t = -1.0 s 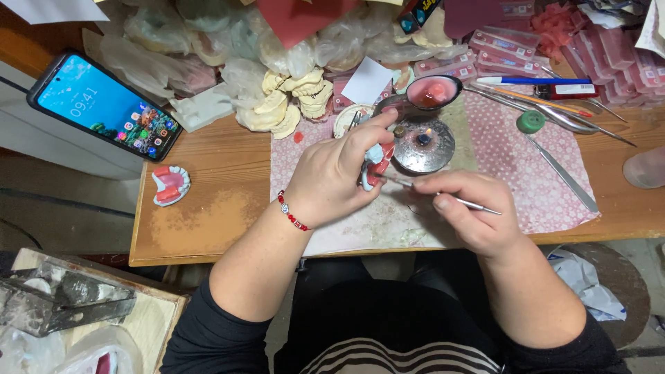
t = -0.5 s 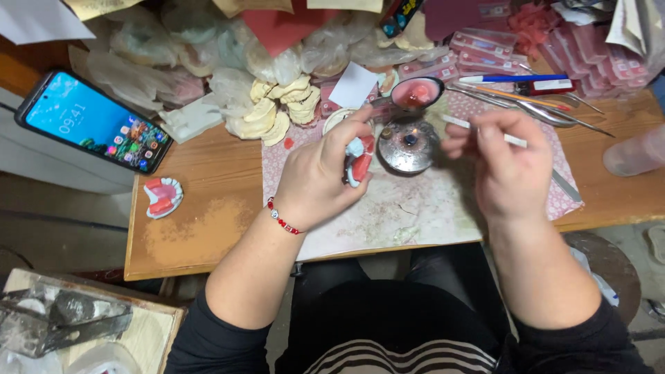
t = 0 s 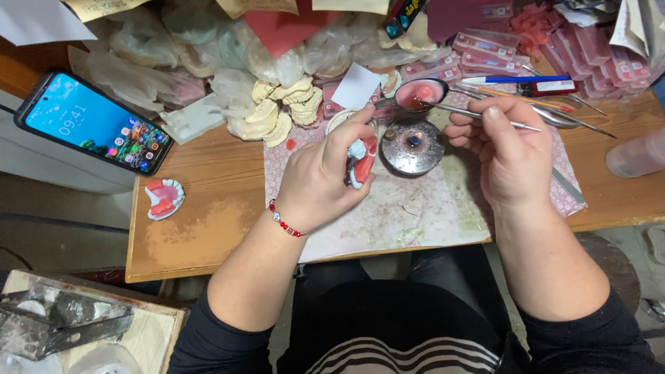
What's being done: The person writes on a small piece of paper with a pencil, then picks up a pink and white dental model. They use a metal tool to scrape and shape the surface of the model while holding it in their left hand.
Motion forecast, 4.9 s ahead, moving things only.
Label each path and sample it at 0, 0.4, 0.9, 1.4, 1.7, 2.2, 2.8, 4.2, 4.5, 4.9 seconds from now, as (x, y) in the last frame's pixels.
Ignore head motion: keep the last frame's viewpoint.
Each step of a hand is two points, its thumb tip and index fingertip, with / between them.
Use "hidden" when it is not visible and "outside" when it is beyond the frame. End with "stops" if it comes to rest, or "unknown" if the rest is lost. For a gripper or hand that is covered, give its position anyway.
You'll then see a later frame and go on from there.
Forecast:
metal wax carving tool: (480, 115) (450, 155) (430, 169) (425, 174) (467, 167) (486, 119) (425, 182) (431, 183) (428, 184) (422, 188)
left hand: (363, 174)/(365, 132) (359, 171)/(369, 130) (359, 171)/(370, 131) (358, 177)/(370, 134) (356, 169)/(368, 133) (356, 162)/(365, 126) (356, 175)/(369, 129) stops
right hand: (489, 109)/(477, 108) (459, 149)/(444, 148) (422, 166)/(411, 165) (420, 175)/(410, 173) (459, 157)/(447, 154) (496, 110)/(485, 111) (427, 182)/(414, 176) (439, 188)/(425, 177) (437, 186)/(423, 176) (430, 194)/(417, 181)

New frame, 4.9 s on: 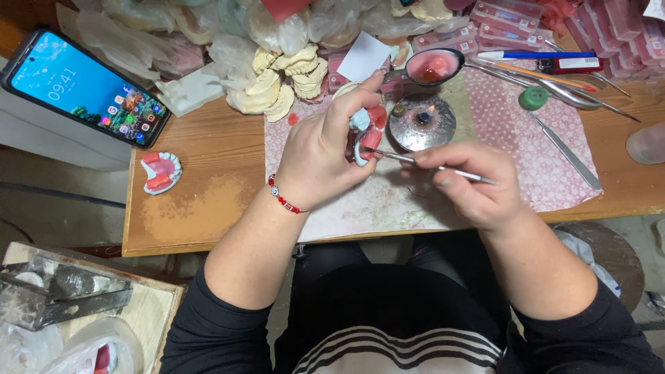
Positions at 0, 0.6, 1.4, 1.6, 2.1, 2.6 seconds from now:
metal wax carving tool: (430, 166) (436, 171) (435, 162) (436, 161) (440, 156) (502, 99)
left hand: (364, 149)/(373, 101) (359, 154)/(372, 102) (366, 153)/(372, 102) (365, 153)/(371, 101) (367, 152)/(372, 99) (366, 146)/(365, 89)
right hand: (439, 172)/(426, 158) (439, 177)/(424, 165) (441, 172)/(428, 159) (442, 171)/(429, 158) (444, 167)/(430, 153) (504, 100)/(499, 91)

